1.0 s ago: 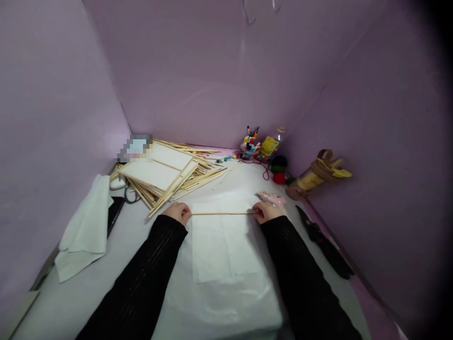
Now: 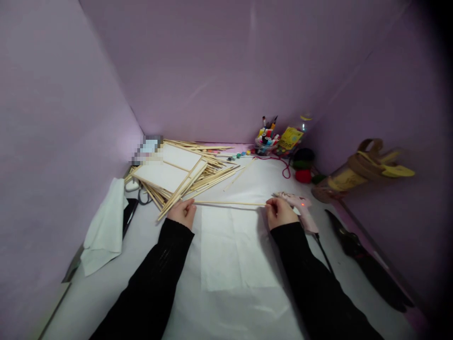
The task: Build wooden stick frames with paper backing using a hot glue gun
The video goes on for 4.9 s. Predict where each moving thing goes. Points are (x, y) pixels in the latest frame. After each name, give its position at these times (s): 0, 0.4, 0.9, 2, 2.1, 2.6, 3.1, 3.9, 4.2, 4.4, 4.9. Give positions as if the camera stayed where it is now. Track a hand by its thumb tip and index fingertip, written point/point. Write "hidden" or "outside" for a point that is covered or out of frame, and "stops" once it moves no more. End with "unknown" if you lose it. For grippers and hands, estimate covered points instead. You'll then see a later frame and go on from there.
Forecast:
left hand: (193, 206)/(193, 201) (194, 207)/(188, 198) (199, 216)/(194, 203) (194, 221)/(197, 208) (194, 221)/(197, 208) (194, 220)/(197, 208) (193, 220)/(197, 208) (218, 231)/(218, 213) (218, 232)/(217, 213) (218, 232)/(217, 212) (218, 230)/(215, 207)
right hand: (268, 205)/(266, 204) (267, 203)/(267, 203) (267, 214)/(267, 213) (267, 218)/(266, 217) (267, 218)/(266, 217) (267, 219)/(266, 217) (266, 221)/(263, 217) (246, 229)/(237, 221) (245, 227)/(237, 219) (246, 228)/(237, 220) (245, 227)/(236, 216)

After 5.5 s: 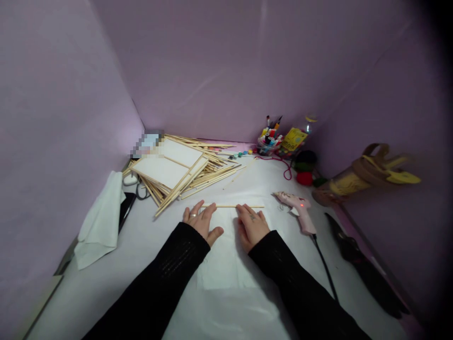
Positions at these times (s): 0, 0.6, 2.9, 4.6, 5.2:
thin wooden stick: (230, 207) (231, 207) (243, 205) stops
right hand: (243, 229)/(235, 215) (243, 230)/(235, 217) (269, 215)/(264, 209) (263, 206)/(261, 202) (260, 205)/(259, 204)

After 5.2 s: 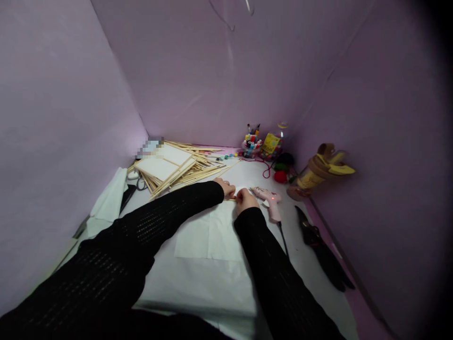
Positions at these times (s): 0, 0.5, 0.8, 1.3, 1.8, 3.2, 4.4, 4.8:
thin wooden stick: (226, 198) (227, 198) (226, 199) (226, 199) (208, 199) (205, 199) (202, 197) (190, 200)
left hand: (233, 199)/(230, 196) (230, 197)/(231, 194) (226, 198)/(229, 194) (231, 198)/(229, 195) (188, 201)/(196, 199) (182, 196)/(184, 197) (180, 193)/(183, 196) (177, 197)/(182, 196)
right hand: (238, 199)/(238, 198) (238, 199)/(237, 198) (238, 199)/(238, 197) (238, 199)/(238, 196) (230, 207)/(221, 202) (226, 207)/(220, 201) (225, 206)/(222, 195) (196, 201)/(194, 199)

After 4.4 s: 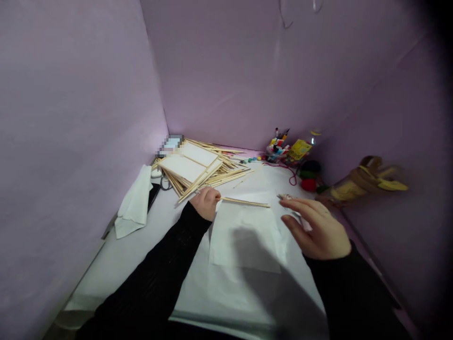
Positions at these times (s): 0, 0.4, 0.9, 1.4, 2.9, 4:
thin wooden stick: (242, 201) (228, 203) (236, 204) (254, 203) (253, 215) (253, 218)
white paper sheet: (244, 236) (245, 239) (243, 240) (248, 241) (237, 242) (237, 243)
left hand: (217, 196)/(219, 198) (217, 200)/(222, 199) (226, 208)/(229, 189) (189, 187)/(187, 175) (202, 203)/(212, 195) (211, 203)/(220, 186)
right hand: (278, 214)/(274, 201) (232, 204)/(230, 202) (238, 205)/(238, 205) (246, 204)/(246, 203) (243, 222)/(238, 219) (241, 223)/(238, 221)

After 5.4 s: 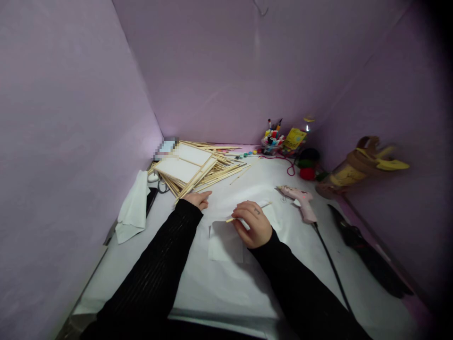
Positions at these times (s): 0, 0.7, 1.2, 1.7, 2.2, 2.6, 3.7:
thin wooden stick: (249, 212) (253, 220) (252, 223) (249, 219) (252, 208) (237, 197) (239, 204)
white paper sheet: (236, 241) (243, 273) (244, 290) (240, 273) (239, 235) (237, 231) (238, 241)
left hand: (205, 204)/(211, 193) (133, 322)/(146, 325) unknown
right hand: (238, 220)/(232, 218) (238, 223)/(234, 224) (235, 226)/(233, 227) (235, 222)/(232, 222) (235, 210)/(233, 204) (231, 298)/(231, 247) (282, 305)/(275, 271)

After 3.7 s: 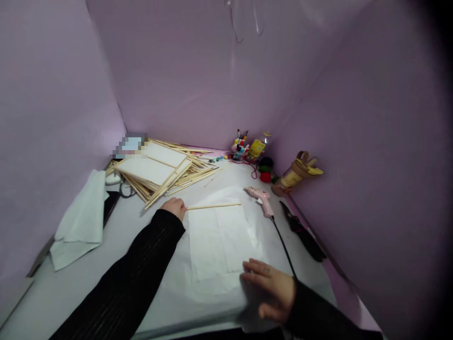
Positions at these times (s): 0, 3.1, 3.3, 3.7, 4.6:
pink hot glue gun: (262, 197) (230, 200) (223, 206) (256, 192) (216, 207)
right hand: (253, 293)/(246, 264) (225, 210)/(220, 209) (217, 216)/(209, 206) (247, 200)/(244, 197) (208, 214)/(210, 214)

